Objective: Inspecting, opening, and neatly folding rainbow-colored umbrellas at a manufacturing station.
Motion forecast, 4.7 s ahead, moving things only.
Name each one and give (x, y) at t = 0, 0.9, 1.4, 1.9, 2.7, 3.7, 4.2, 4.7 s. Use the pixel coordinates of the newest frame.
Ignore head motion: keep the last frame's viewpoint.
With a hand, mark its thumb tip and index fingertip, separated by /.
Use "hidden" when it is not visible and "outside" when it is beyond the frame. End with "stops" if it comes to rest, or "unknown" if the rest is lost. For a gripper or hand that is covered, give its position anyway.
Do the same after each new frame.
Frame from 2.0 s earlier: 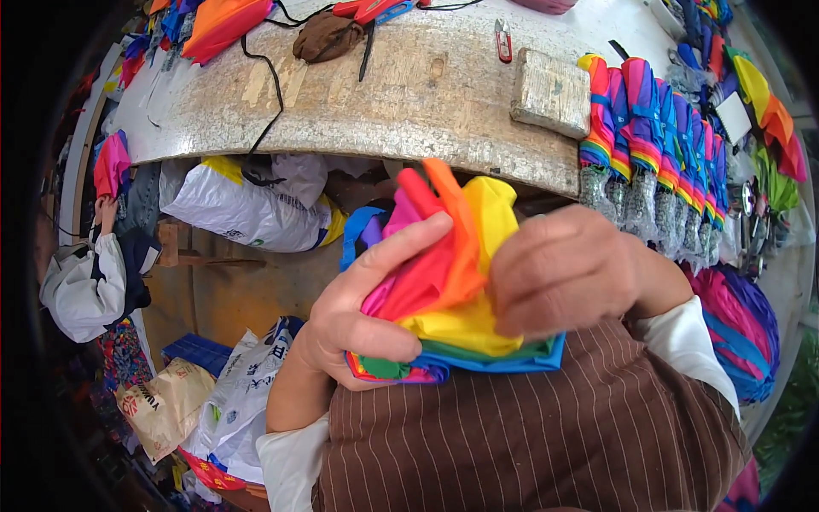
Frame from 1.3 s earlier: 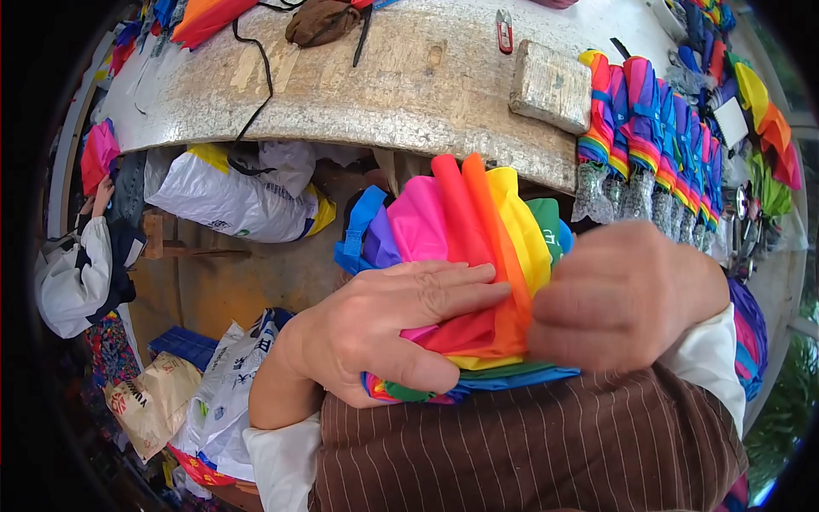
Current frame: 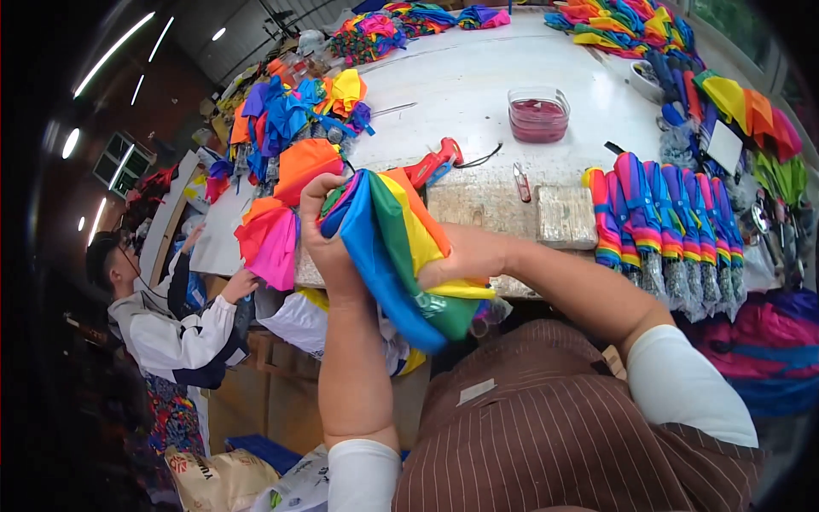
rainbow folding umbrella: (403, 262) (456, 290) (412, 280) (419, 313) (439, 340) (438, 264) (384, 284) (461, 279)
left hand: (366, 198)/(341, 179) (435, 233)/(392, 154) (390, 234)/(372, 198) (408, 294)/(387, 260) (387, 342)/(352, 299) (366, 244)/(349, 198) (366, 255)/(354, 234) (315, 252)/(361, 218)
right hand: (421, 290)/(388, 254) (503, 341)/(441, 320) (458, 331)/(424, 281) (436, 288)/(444, 279) (426, 298)/(415, 305) (452, 301)/(450, 257) (472, 281)/(474, 275) (449, 287)/(419, 294)

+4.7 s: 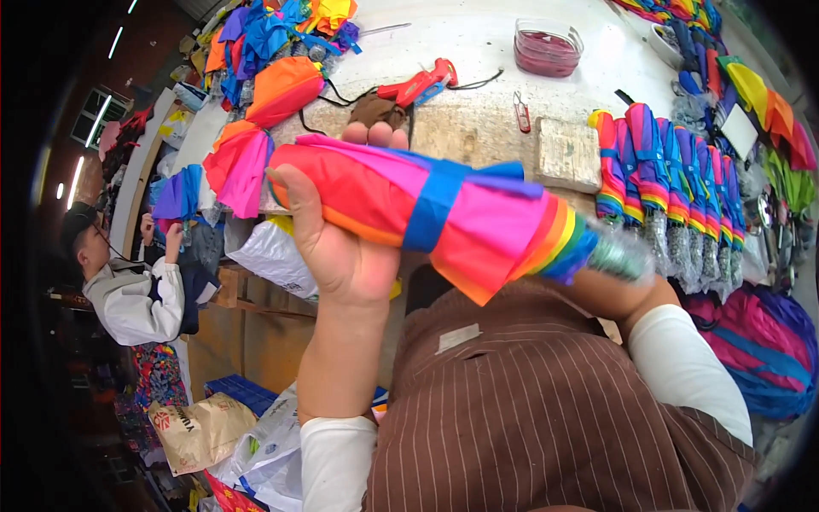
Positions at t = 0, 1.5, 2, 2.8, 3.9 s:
rainbow folding umbrella: (448, 211) (505, 186) (615, 157) stops
left hand: (267, 177)/(327, 132) (357, 92)/(383, 85) (358, 168)/(370, 164) (250, 200)/(220, 186) (271, 140)/(269, 134)
right hand: (432, 219)/(395, 227) (485, 213)/(488, 172) (532, 178)/(551, 137) (419, 200)/(411, 168) (410, 203)/(406, 176)

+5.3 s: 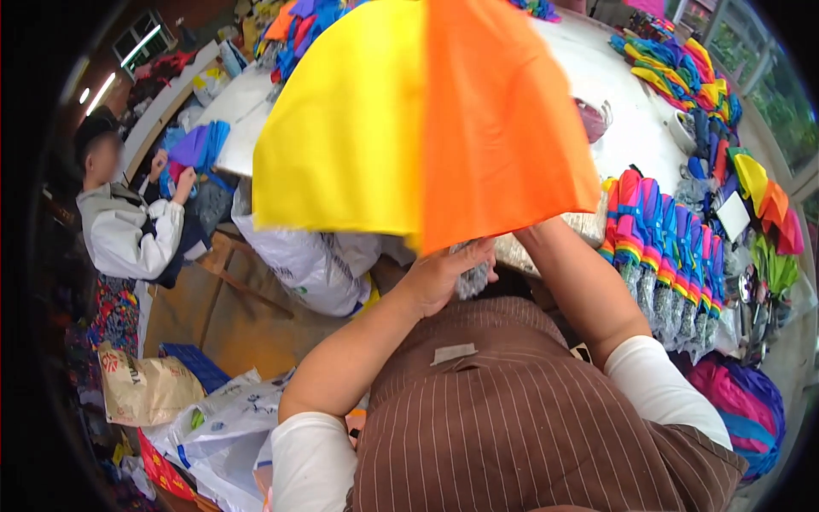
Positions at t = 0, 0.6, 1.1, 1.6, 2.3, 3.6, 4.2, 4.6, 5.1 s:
rainbow folding umbrella: (425, 134) hidden outside outside (350, 94) (412, 193) (422, 191) (431, 198) (482, 112)
left hand: (488, 242)/(491, 238) (510, 131)/(498, 141) (508, 273)/(500, 254) (397, 301)/(429, 239) (376, 189)/(330, 155) (425, 229)/(435, 232) (414, 222)/(432, 226) (466, 288)/(447, 262) (358, 256)/(324, 191)
right hand: (497, 149)/(461, 139) (538, 91)/(497, 109) outside unknown

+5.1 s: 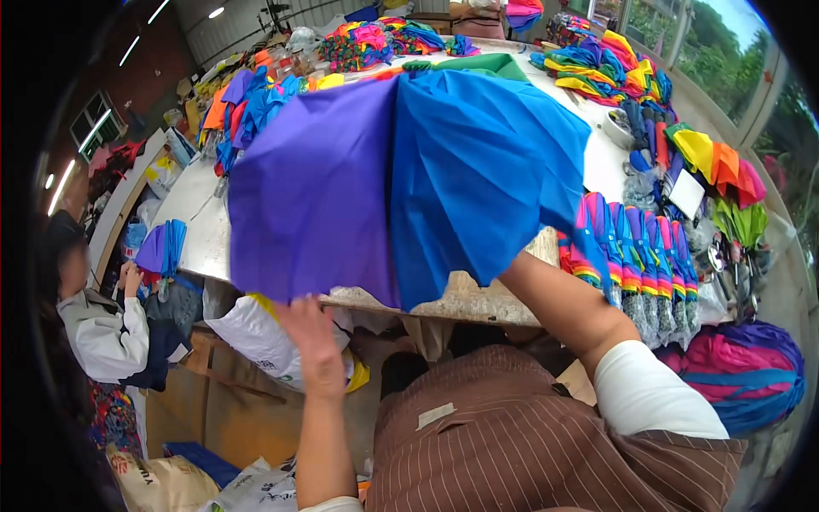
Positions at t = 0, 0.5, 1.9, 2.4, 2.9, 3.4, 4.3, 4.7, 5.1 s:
rainbow folding umbrella: (403, 192) (390, 276) (470, 278) (448, 282) (452, 279) (435, 319) (459, 310) (468, 280) (501, 288)
left hand: (322, 354)/(280, 294) (336, 275)/(345, 259) (387, 312)/(371, 274) (420, 364)/(402, 345) (334, 345)/(340, 310) (363, 334)/(367, 329) (233, 255)/(298, 256) (180, 239)/(241, 182) (384, 322)/(384, 304)
right hand: (438, 185)/(410, 184) (416, 333)/(387, 353) (518, 306)/(491, 305) (490, 306)/(479, 283) (483, 282)/(469, 256) (473, 286)/(460, 265) (496, 265)/(486, 251) (477, 257)/(467, 248) (490, 305)/(479, 288)

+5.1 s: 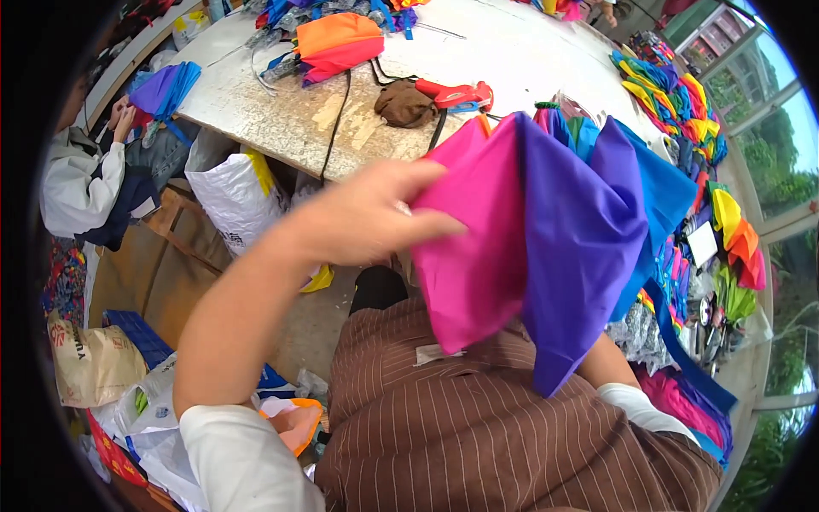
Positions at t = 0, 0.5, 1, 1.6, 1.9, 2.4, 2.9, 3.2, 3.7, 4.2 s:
rainbow folding umbrella: (550, 237) (458, 198) (417, 178) (401, 193) (441, 271) (459, 327) (479, 337) (490, 340) (491, 315) (446, 294)
left hand: (448, 218)/(446, 200) (377, 206)/(381, 172) (349, 123)/(371, 88) (389, 186)/(358, 125) (424, 308)/(416, 255) (413, 353)/(445, 265) (435, 359)/(457, 301) (437, 369)/(455, 316) (435, 357)/(439, 299) (407, 274)/(400, 240)
right hand: (512, 252)/(505, 230) (452, 291)/(440, 263) (468, 304)/(454, 300) (531, 220)/(518, 220) (513, 324)/(523, 317) (495, 393)/(497, 381) (517, 390)/(526, 374) (529, 343)/(520, 332) (535, 265)/(549, 255) (491, 296)/(498, 279)

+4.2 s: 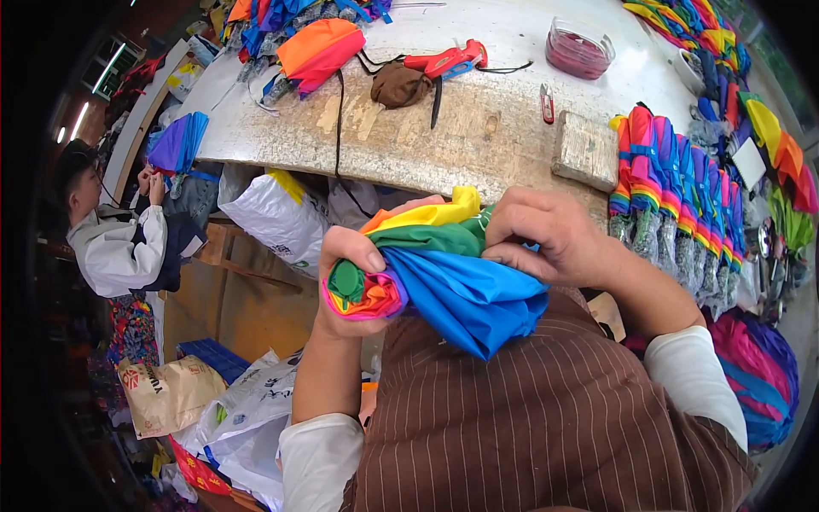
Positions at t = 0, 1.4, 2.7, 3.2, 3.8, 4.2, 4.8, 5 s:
rainbow folding umbrella: (435, 269) (443, 272) (450, 235) (476, 257) (483, 272) (518, 296) (458, 186) (452, 213)
left hand: (382, 258)/(376, 225) (315, 238)/(335, 183) (429, 202)/(400, 175) (455, 260)/(425, 230) (452, 264)/(411, 222) (500, 202)/outside (396, 143)/(359, 87) (430, 172)/(418, 114)
right hand: (494, 262)/(495, 242) (517, 103)/(486, 100) (489, 229)/(496, 221) (478, 198)/(478, 193) (628, 109)/(565, 111) (562, 318)/(418, 282) (480, 237)/(463, 178) (487, 269)/(454, 219)

